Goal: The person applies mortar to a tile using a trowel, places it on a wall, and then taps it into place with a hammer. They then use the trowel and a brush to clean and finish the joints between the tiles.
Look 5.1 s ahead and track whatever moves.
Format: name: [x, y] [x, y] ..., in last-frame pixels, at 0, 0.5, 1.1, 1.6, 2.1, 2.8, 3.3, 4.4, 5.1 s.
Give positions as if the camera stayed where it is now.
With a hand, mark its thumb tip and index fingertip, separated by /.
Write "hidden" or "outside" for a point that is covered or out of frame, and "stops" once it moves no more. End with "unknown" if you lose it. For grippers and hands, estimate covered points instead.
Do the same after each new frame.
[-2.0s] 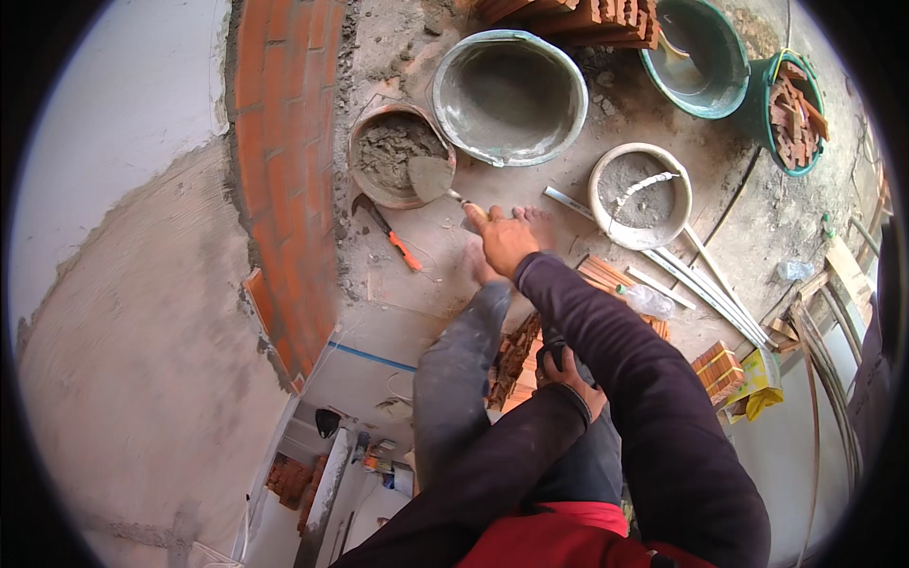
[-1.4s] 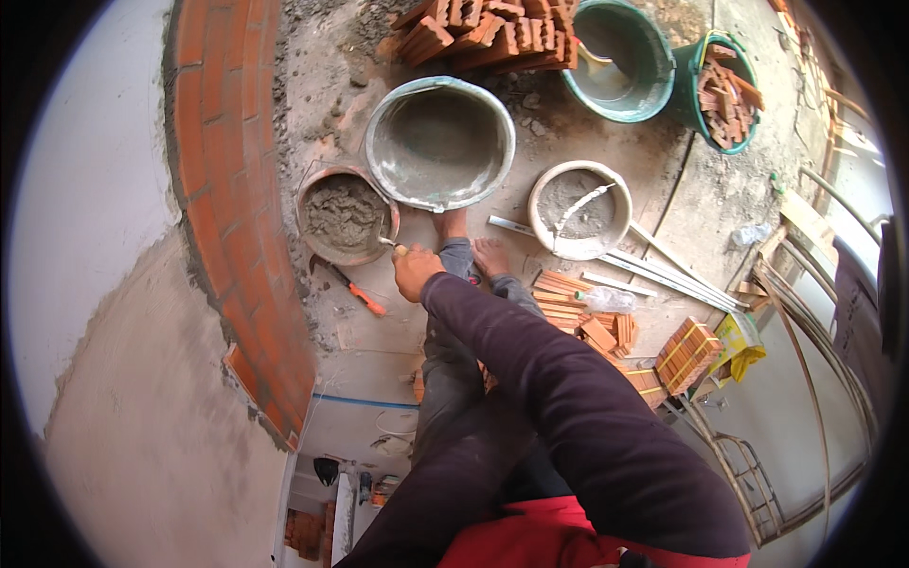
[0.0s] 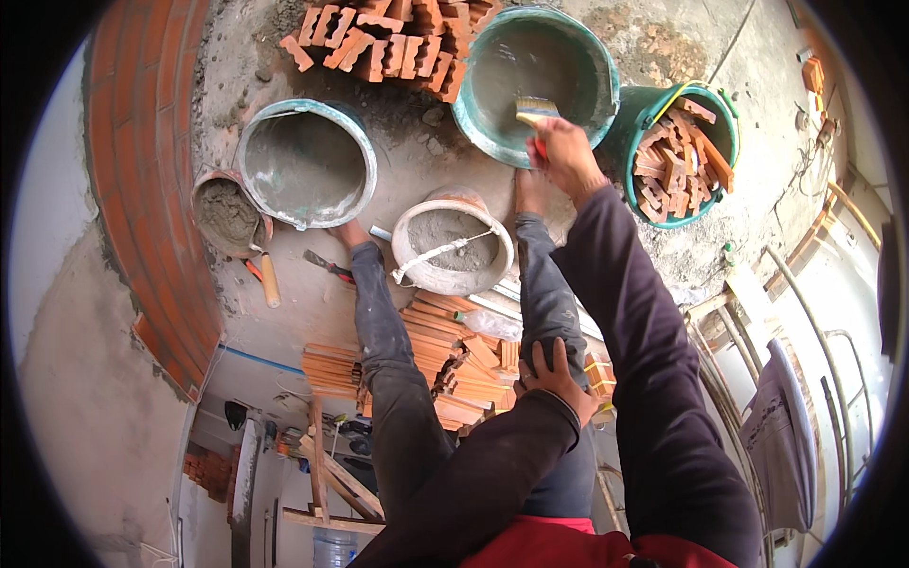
wide paintbrush: [538, 118] [558, 120] [748, 210] [714, 239] [748, 222] [718, 202] outside hidden [503, 96]
left hand: [588, 389]/[557, 339] [571, 381]/[535, 334] [578, 379]/[536, 331] [585, 376]/[540, 330] [589, 372]/[542, 329] [595, 366]/[553, 319] [593, 369]/[550, 323] [607, 357]/[566, 316] [568, 339]/[572, 283]
right hand: [540, 124]/[537, 123] [561, 157]/[569, 154] [701, 250]/[709, 239] [700, 268]/[693, 279] [728, 256]/[724, 261] [690, 233]/[683, 238] [568, 24]/[574, 21] [452, 84]/[467, 30] [365, 34]/[345, 1]

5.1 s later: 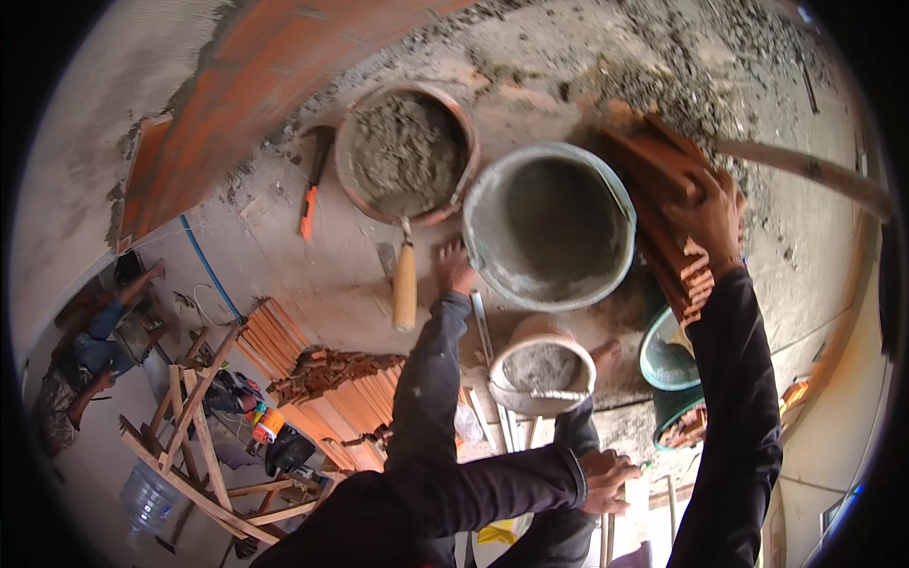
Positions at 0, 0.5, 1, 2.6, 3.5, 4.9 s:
bunch of red clay bricks: [679, 159] [663, 159] [655, 144] [588, 6] [575, 34] [575, 34]
short red clay brick piece: hidden hidden hidden outside [661, 8] outside
left hand: [623, 505]/[636, 471] [625, 495]/[636, 457] [630, 482]/[642, 446] [641, 471]/[653, 434] [638, 461]/[650, 420] [601, 454]/[605, 414]
right hand: [677, 206]/[695, 170] [683, 204]/[694, 175] [668, 168]/[677, 143] outside outside outside

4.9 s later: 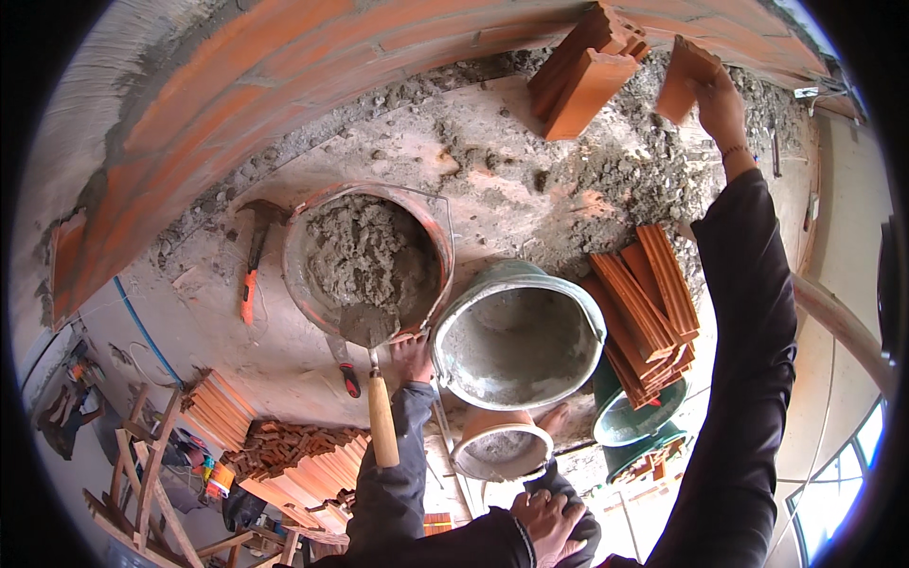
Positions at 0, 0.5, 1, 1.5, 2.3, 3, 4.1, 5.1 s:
short red clay brick piece: [685, 80] [648, 49] [622, 105] [622, 105] [622, 105] [622, 105] hidden hidden
red clay brick: [669, 280] [669, 280] [669, 280] [669, 280] [669, 275] [685, 222] [605, 127] [605, 127]
red clay brick: hidden hidden [631, 305] [631, 305] [631, 305] [631, 305] [629, 304] [644, 204]
left hand: [573, 533]/[572, 497] [589, 518]/[585, 486] [596, 514]/[591, 486] [607, 509]/[599, 486] [607, 496]/[600, 472] [612, 491]/[605, 466] [604, 490]/[598, 464] [605, 488]/[597, 464]
right hand: [688, 79]/[697, 65] [646, 53]/[642, 43] [665, 163]/[668, 150] [634, 349]/[652, 308] [678, 301]/[696, 280] [691, 235]/[701, 209] [631, 335]/[649, 289] [669, 231]/[670, 204]

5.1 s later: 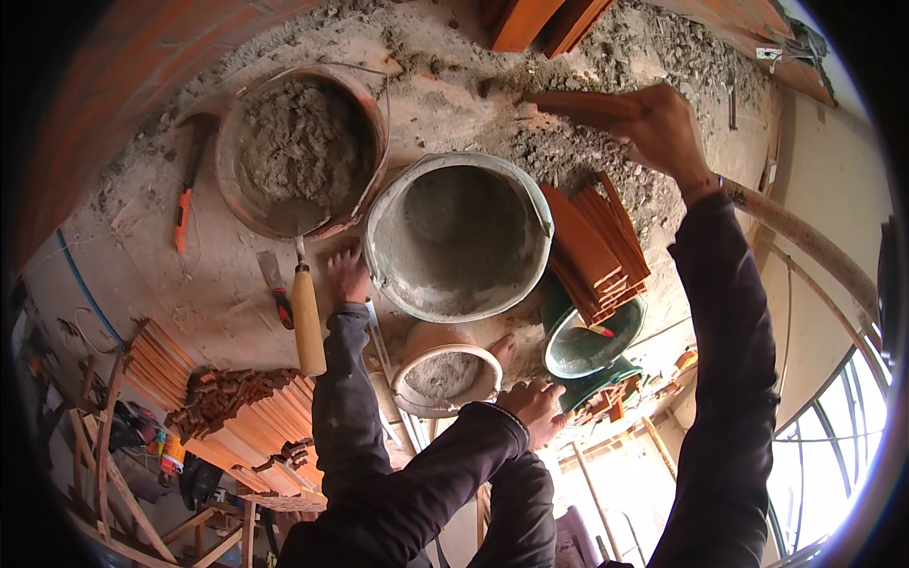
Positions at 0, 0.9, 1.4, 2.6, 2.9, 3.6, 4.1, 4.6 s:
red clay brick: [589, 109] [525, 50] stops
bunch of red clay bricks: [582, 239] [582, 239] [577, 238] outside outside hidden hidden hidden
left hand: [566, 414]/[554, 389] [571, 409]/[560, 380] [567, 417]/[556, 388] [578, 398]/[566, 372] [576, 398]/[564, 373] [558, 413]/[547, 387] [551, 418]/[539, 392] [552, 416]/[541, 392]
right hand: [616, 127]/[616, 103] [587, 118]/[616, 91] [587, 289]/[591, 244] outside outside [607, 288]/[642, 259] [621, 262]/[634, 243] [628, 257]/[630, 241]

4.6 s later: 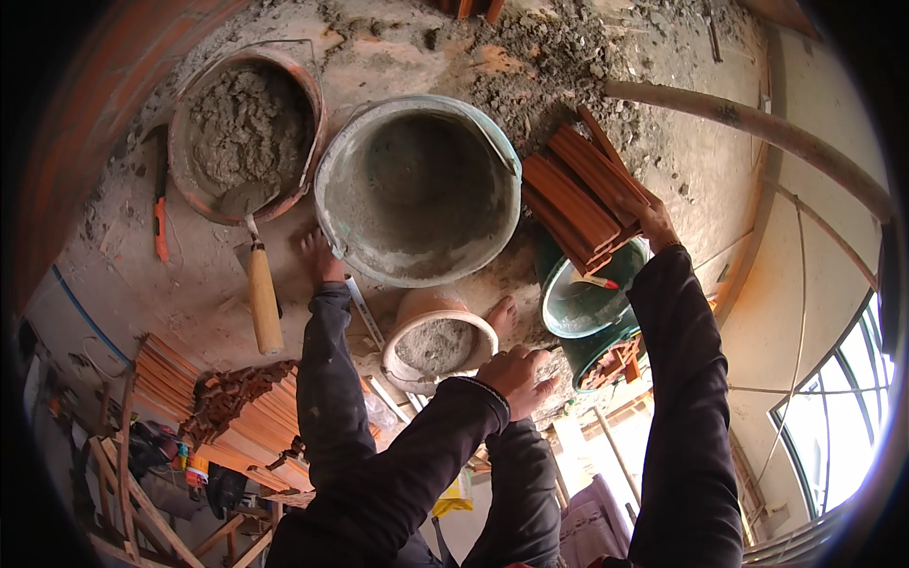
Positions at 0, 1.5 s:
right hand: [621, 198]/[622, 182] [655, 190]/[646, 189]

